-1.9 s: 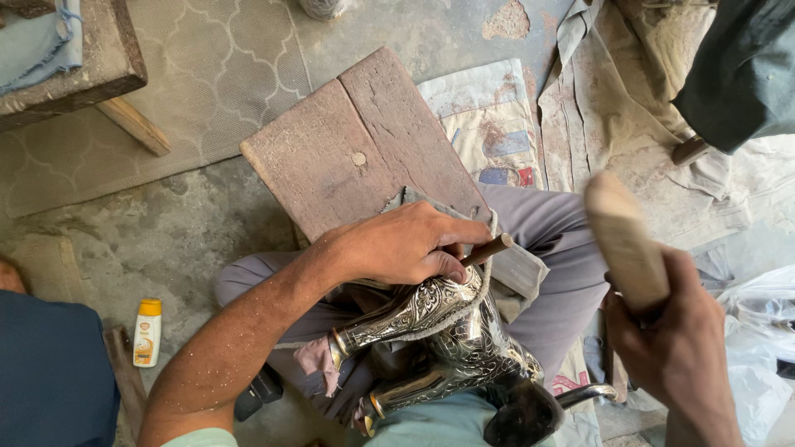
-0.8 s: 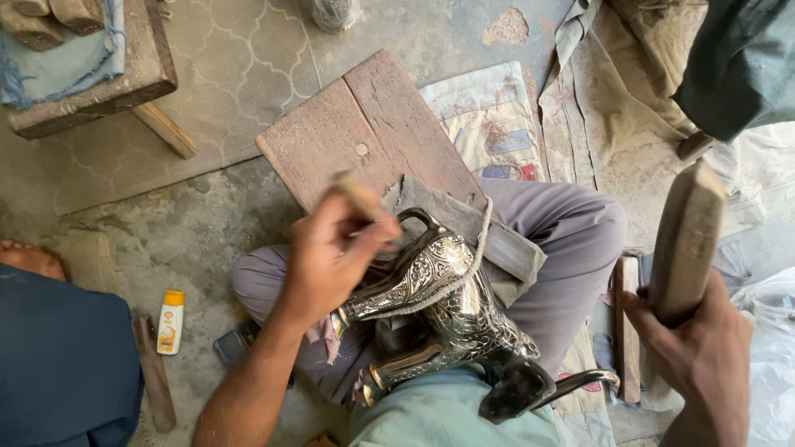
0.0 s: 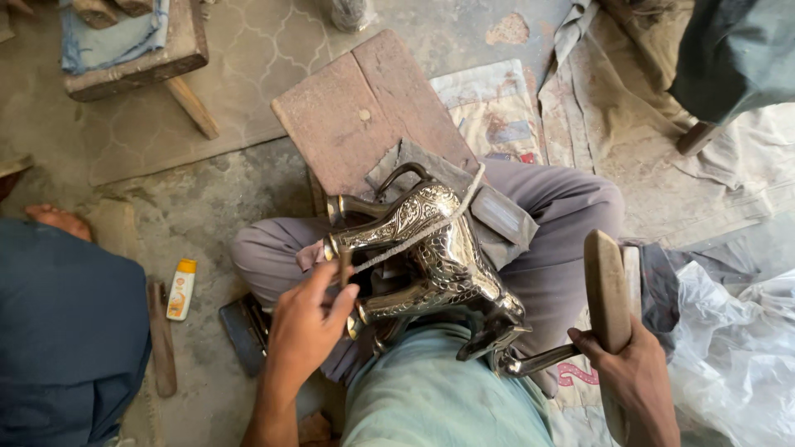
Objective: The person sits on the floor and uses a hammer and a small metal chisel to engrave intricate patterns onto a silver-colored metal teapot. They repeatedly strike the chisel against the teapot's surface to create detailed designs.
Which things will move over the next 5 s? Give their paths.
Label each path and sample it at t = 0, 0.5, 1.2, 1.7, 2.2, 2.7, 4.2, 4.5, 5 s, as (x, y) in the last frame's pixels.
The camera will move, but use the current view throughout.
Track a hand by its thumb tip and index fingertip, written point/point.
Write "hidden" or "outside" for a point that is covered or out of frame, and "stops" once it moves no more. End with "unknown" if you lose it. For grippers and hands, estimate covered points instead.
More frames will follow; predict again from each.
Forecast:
wooden mallet stick: (610, 317) (606, 317) (617, 193) (565, 182) (554, 190) (579, 149) (578, 145) (541, 203) (537, 204)
small metal chisel: (345, 268) (303, 232) (476, 221) (478, 229) (478, 229) (480, 229) (479, 228) stops
white rope: (422, 233) (384, 197) (373, 226) stops
left hand: (353, 291)/(343, 268) (319, 239)/(304, 228) (485, 241)/(481, 207) (480, 253)/(473, 222) (480, 252)/(473, 222) (481, 251)/(475, 221) (479, 254)/(473, 224) (480, 255)/(472, 227) (479, 248)/(475, 213)
right hand: (574, 333)/(596, 332) (573, 335)/(597, 329) (569, 248)/(593, 217) (569, 222)/(569, 186) (586, 216)/(575, 187) (563, 224)/(566, 197) (572, 222)/(570, 195) (581, 216)/(564, 189) (585, 217)/(563, 185)

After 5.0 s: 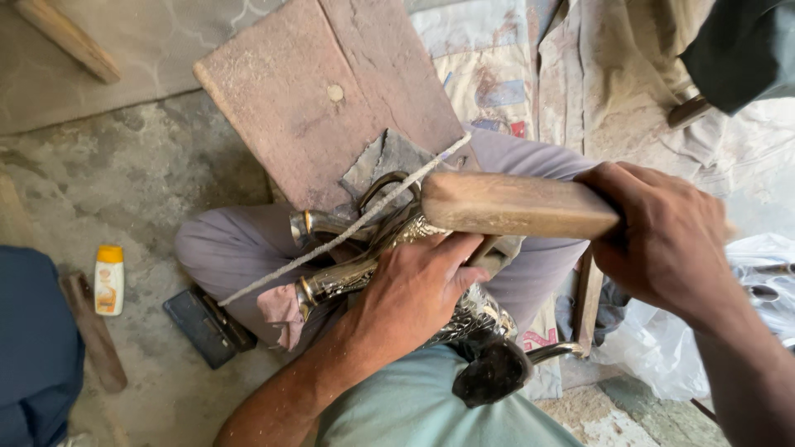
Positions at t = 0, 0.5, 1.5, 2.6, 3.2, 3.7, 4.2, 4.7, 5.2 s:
wooden mallet stick: (547, 207) (553, 195) (552, 213) (594, 170) (586, 137) (541, 207) (556, 175) (591, 136) (540, 175)
small metal chisel: (481, 251) (483, 250) (478, 259) (470, 241) (471, 239) (473, 258) (468, 239) (475, 245) (467, 240)
left hand: (487, 274)/(484, 230) (485, 277)/(475, 246) (493, 278)/(485, 244) (486, 270)/(471, 236) (483, 271)/(467, 237) (486, 279)/(477, 243) (478, 270)/(464, 236) (481, 276)/(469, 242) (478, 267)/(463, 231)
right hand: (600, 231)/(581, 190) (598, 231)/(583, 191) (618, 233)/(608, 202) (596, 224)/(615, 176) (581, 214)/(584, 166) (601, 212)/(584, 179) (587, 183)/(581, 153) (581, 208)/(579, 165) (594, 186)/(578, 160)

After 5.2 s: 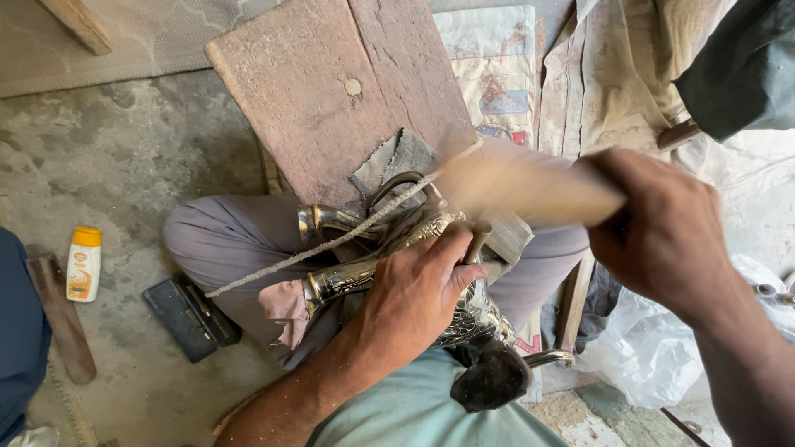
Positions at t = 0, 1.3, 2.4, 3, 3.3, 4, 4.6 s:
wooden mallet stick: (547, 189) (577, 148) (602, 112) (568, 126) (616, 128) (521, 184) (424, 290)
small metal chisel: (475, 246) (472, 245) (470, 244) (468, 237) (424, 233) (388, 252) hidden
left hand: (484, 274)/(471, 238) (483, 274)/(467, 240) (481, 271)/(469, 235) (481, 265)/(462, 234) (448, 251)/(431, 244) (425, 253)/(398, 249) (422, 262)/(409, 284)
right hand: (597, 204)/(585, 178) (593, 205)/(598, 167) (600, 187)/(614, 135) (598, 179)/(600, 153) (607, 217)/(647, 168) (622, 219)/(615, 167) (486, 253)/(465, 217)

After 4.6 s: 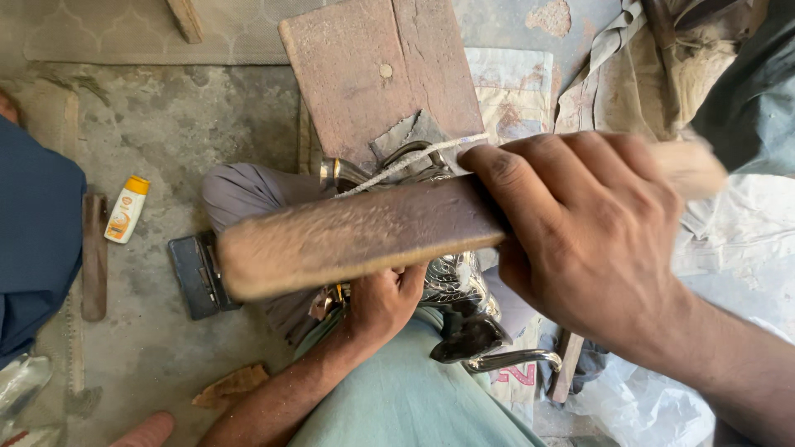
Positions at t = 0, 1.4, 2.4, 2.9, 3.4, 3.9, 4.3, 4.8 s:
wooden mallet stick: (441, 219) (411, 245) (436, 217) (410, 233) (449, 207) (460, 204) (406, 236) (434, 220)
engraved silver elephant-shaped vessel: (445, 263) (438, 244) (440, 262) (446, 281) (438, 258) (441, 257) (448, 293) (440, 272)
left hand: (430, 250)/(415, 270) (425, 265)/(416, 264) (433, 249)/(431, 239) (410, 260)/(406, 239) (436, 248)/(428, 244) (435, 253)/(424, 249) (423, 267)/(424, 250) (425, 254)/(424, 235)
right hand: (494, 197)/(482, 152) (486, 201)/(474, 154) (504, 194)/(490, 157) (505, 185)/(488, 147) (496, 177)/(486, 153) (520, 186)/(511, 160) (477, 193)/(479, 148) (496, 170)/(488, 163)

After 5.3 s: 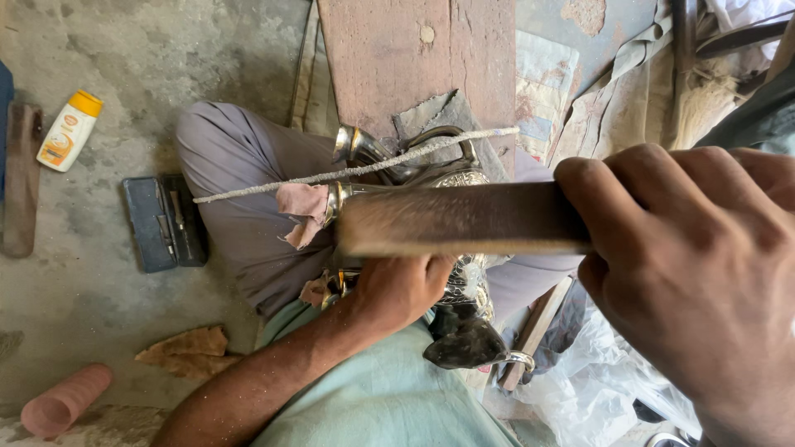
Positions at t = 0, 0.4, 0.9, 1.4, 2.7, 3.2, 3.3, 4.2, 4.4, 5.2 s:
wooden mallet stick: (509, 219) (479, 232) (516, 215) (566, 202) (553, 270) (580, 313) (593, 313) (636, 299) (590, 319) (584, 322)
engraved silver elephant-shaped vessel: (460, 263) (464, 291) (461, 261) (469, 261) (437, 237) (441, 212) (443, 208) (437, 209) (439, 207) (435, 201)
left hand: (449, 254)/(440, 261) (453, 272)/(447, 253) (456, 255)/(435, 263) (483, 244)/(469, 236) (426, 271)/(423, 261) (428, 272)/(425, 261) (429, 272)/(426, 262) (429, 273)/(426, 261) (430, 275)/(427, 263) (432, 279)/(430, 265)
right hand: (589, 211)/(590, 185) (570, 198)/(589, 159) (587, 187)/(586, 165) (637, 207)/(635, 172) (563, 255)/(580, 235) (596, 277)/(605, 242) (606, 275)/(622, 241) (593, 277)/(630, 249) (594, 286)/(617, 247) (583, 304)/(590, 283)

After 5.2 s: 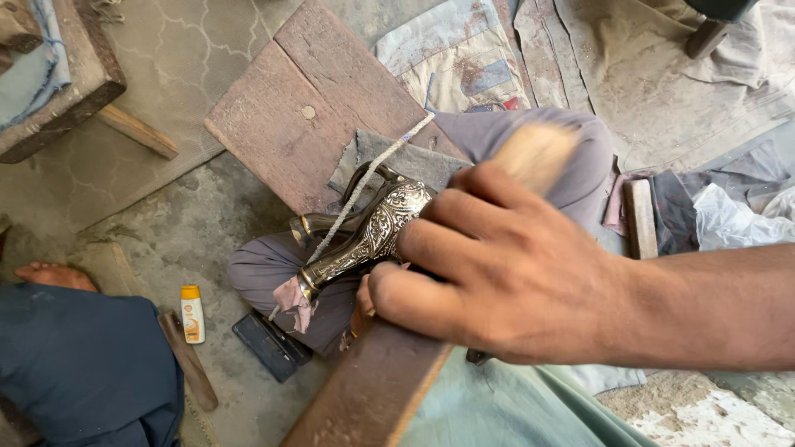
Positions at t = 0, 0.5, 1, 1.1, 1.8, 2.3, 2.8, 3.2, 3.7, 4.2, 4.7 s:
wooden mallet stick: (416, 317) (437, 289) (439, 308) (559, 195) (503, 225) (532, 128) (469, 128) (439, 169) (432, 153) (420, 162) (404, 172)
small metal chisel: hidden hidden hidden hidden hidden (349, 254) (382, 230) (386, 239) (381, 234) (378, 237) (376, 239)
engraved silver elephant-shaped vessel: (397, 220) (398, 216) (398, 218) (398, 218) (410, 232) (403, 268) (402, 282) (402, 279) (395, 276) (390, 271) (389, 270)
left hand: (435, 284)/(431, 272) (436, 283)/(432, 269) (438, 284)/(434, 270) (440, 283)/(436, 269) (401, 284)/(398, 267) (373, 260)/(356, 247) (400, 247)/(382, 225) (402, 248)/(380, 224) (396, 244)/(376, 226) (390, 243)/(373, 221) (387, 241)/(374, 229)
right hand: (414, 298)/(402, 280) (419, 274)/(412, 255) (411, 295)/(421, 285) (453, 218)/(442, 228) (442, 212)/(437, 188) (560, 207)/(589, 146) (549, 161)/(526, 113) (505, 139)/(468, 120) (495, 117)/(448, 100) (478, 127)/(427, 108) (449, 126)/(412, 104)

